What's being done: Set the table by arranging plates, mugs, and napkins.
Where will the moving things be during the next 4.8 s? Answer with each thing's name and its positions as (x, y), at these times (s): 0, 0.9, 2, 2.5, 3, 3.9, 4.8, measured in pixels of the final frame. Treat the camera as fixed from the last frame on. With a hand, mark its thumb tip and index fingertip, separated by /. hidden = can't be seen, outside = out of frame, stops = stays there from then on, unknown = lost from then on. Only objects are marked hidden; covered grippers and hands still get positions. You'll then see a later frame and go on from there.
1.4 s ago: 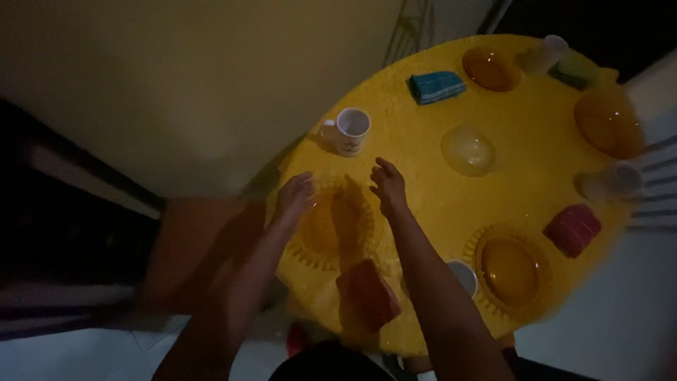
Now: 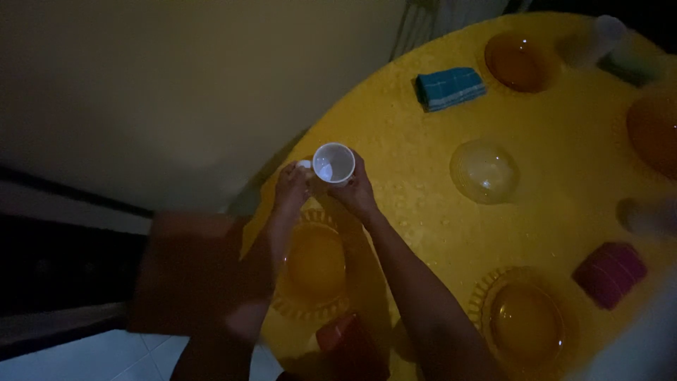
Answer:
white mug with dark lettering: (332, 168) (316, 157) stops
orange-red striped napkin: (350, 343) (350, 343) (350, 343) (350, 343) (326, 361) (345, 332) (345, 332)
white mug with small print: (432, 340) (432, 340) (432, 340) (432, 340) (432, 340) (419, 345) (430, 335)
left hand: (304, 168)/(305, 161) (299, 180)/(304, 178) (308, 206)/(316, 209) (301, 286)/(304, 286) (312, 377)/(314, 360) outside/(424, 372) (431, 357)/(430, 339)
right hand: (321, 187)/(347, 149) (343, 193)/(364, 166) (326, 210)/(357, 178) (324, 289)/(326, 271) outside/(325, 359) (460, 338)/(462, 320) (439, 353)/(434, 337)

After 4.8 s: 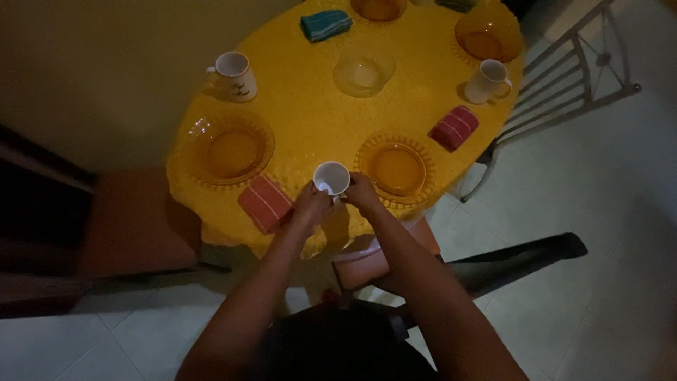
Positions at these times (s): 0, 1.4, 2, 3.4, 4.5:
white mug with small print: (331, 182) (365, 160) stops
amber glass plate with fluted rim: (397, 169) (397, 169) (397, 169) (418, 145) (433, 143)
left hand: (328, 188)/(329, 182) (471, 156)/(463, 152) (470, 125)/(466, 124) (416, 164)/(393, 177) (443, 83)/(428, 84)
right hand: (334, 186)/(333, 181) (495, 153)/(483, 140) (511, 118)/(490, 118) (428, 119)/(429, 127) (459, 73)/(446, 68)

